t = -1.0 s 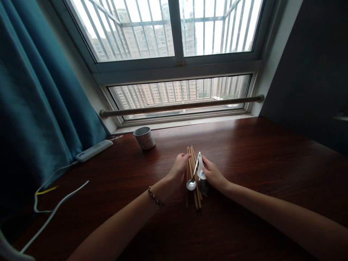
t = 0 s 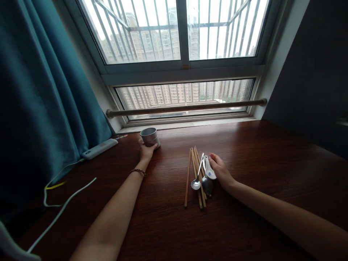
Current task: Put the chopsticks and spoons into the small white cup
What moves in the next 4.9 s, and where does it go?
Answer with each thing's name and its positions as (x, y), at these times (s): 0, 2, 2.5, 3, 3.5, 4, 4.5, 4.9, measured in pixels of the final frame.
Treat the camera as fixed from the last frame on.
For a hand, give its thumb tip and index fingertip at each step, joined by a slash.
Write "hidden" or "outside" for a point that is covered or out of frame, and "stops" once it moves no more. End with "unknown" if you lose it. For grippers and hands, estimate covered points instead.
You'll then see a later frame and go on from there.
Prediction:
small white cup: (150, 138) (224, 145) (226, 146) stops
pair of wooden chopsticks: (192, 179) (192, 179) (192, 179) (191, 179) (186, 180) (178, 175) (189, 170) (218, 144)
left hand: (150, 141)/(146, 139) (191, 161)/(187, 163) (193, 162)/(187, 164) (192, 162)/(186, 164) (189, 164)/(185, 163) (187, 160)/(184, 161) (201, 157)/(197, 164) (205, 151)/(206, 156)
right hand: (209, 157)/(209, 154) (222, 152)/(227, 131) (233, 154)/(230, 133) (233, 154)/(227, 136) (232, 154)/(226, 137) (240, 149)/(237, 130) (193, 149)/(193, 155) (223, 125)/(221, 127)

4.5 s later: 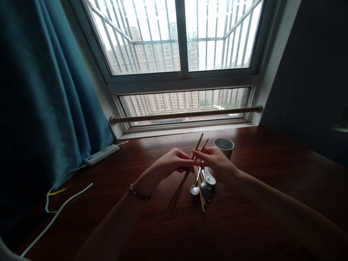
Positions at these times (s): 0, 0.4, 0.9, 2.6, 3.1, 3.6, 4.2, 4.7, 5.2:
pair of wooden chopsticks: (187, 174) (208, 153) (244, 127) (234, 135) stops
pair of wooden chopsticks: (200, 187) (200, 187) (200, 187) (187, 184) (177, 186) (174, 183) (172, 178) (190, 177) (271, 110)
small round metal spoon: (197, 182) (197, 182) (197, 182) (188, 179) (182, 178) (178, 179) (192, 195) stops
left hand: (198, 162)/(195, 169) (202, 157)/(203, 162) (197, 160)/(195, 162) (186, 167)/(182, 165) (181, 168)/(177, 168) (179, 164)/(175, 165) (186, 161)/(183, 165) (204, 167)/(199, 178) (195, 162)/(192, 164)
right hand: (191, 155)/(191, 161) (218, 133)/(217, 135) (247, 115)/(249, 117) (230, 132)/(233, 132) (231, 131)/(238, 125) (227, 129)/(238, 115) (215, 141)/(215, 136) (199, 159)/(194, 159) (277, 104)/(282, 103)

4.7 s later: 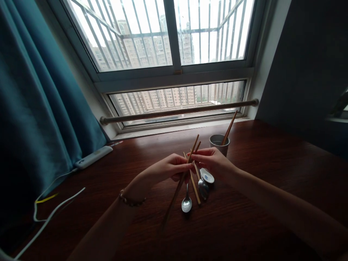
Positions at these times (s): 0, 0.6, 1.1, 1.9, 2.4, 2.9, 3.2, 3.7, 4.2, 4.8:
pair of wooden chopsticks: (183, 178) (266, 101) (236, 123) (230, 129) stops
pair of wooden chopsticks: (195, 179) (195, 179) (195, 179) (195, 179) (193, 177) (187, 180) (185, 181) (183, 180) (182, 181) (192, 163)
small round metal spoon: (187, 195) (187, 195) (186, 193) (181, 191) (173, 195) stops
large oval metal spoon: (202, 183) (202, 183) (202, 183) (202, 183) (202, 185) (187, 189) (185, 191) (192, 194) (199, 197) (199, 196)
left hand: (197, 166)/(194, 177) (189, 160)/(187, 162) (188, 173)/(184, 174) (189, 168)/(185, 171) (193, 170)/(190, 176) (192, 172)/(188, 177) (191, 174)/(186, 177) (187, 173)/(184, 171) (187, 170)/(183, 171) (196, 157)/(193, 159)
right hand: (192, 158)/(187, 158) (272, 94)/(277, 94) (236, 118)/(238, 117) (207, 143)/(208, 148) (196, 171)/(198, 174) (194, 177)/(193, 182) (193, 180)/(190, 180) (194, 179)/(194, 180) (193, 180)/(195, 181) (187, 170)/(190, 174)

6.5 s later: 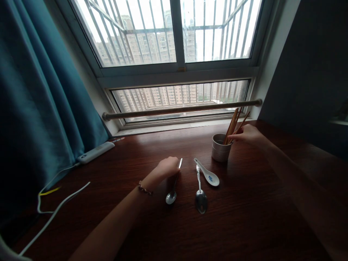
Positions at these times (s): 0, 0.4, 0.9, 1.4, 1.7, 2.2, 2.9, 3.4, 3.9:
small round metal spoon: (174, 187) (174, 186) hidden (213, 155) (242, 123) (233, 135) (233, 138) (234, 140) hidden
large oval metal spoon: (201, 193) (201, 193) (201, 193) (201, 193) (201, 193) (201, 193) (200, 193) (199, 192) (189, 173)
left hand: (180, 169)/(176, 168) (183, 169)/(179, 170) (203, 168)/(200, 171) (200, 153)/(198, 144) (199, 156)/(197, 155) (202, 180)/(195, 181) (202, 180)/(197, 185) (201, 178)/(198, 184) (192, 163)/(188, 168)
right hand: (228, 137)/(234, 139) (229, 145)/(239, 148) (206, 154)/(205, 156) (229, 127)/(233, 132) (261, 106)/(264, 113) (231, 126)/(232, 130) (230, 131)/(237, 139) (231, 134)/(242, 143) (217, 145)/(221, 149)

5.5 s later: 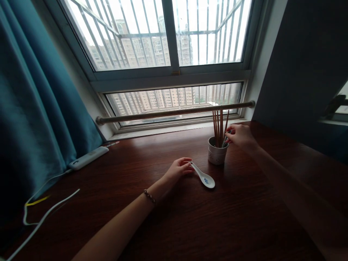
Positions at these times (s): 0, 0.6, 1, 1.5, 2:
white ceramic soup spoon: (204, 177) (211, 191) (199, 176) (220, 134) (218, 144)
left hand: (191, 162)/(193, 160) (197, 163)/(198, 161) (201, 166)/(204, 162) (193, 162)/(195, 164) (194, 164)/(196, 166)
right hand: (225, 134)/(225, 134) (206, 175)/(196, 169) (206, 164)/(202, 164) (231, 129)/(228, 129) (221, 139)/(222, 141)

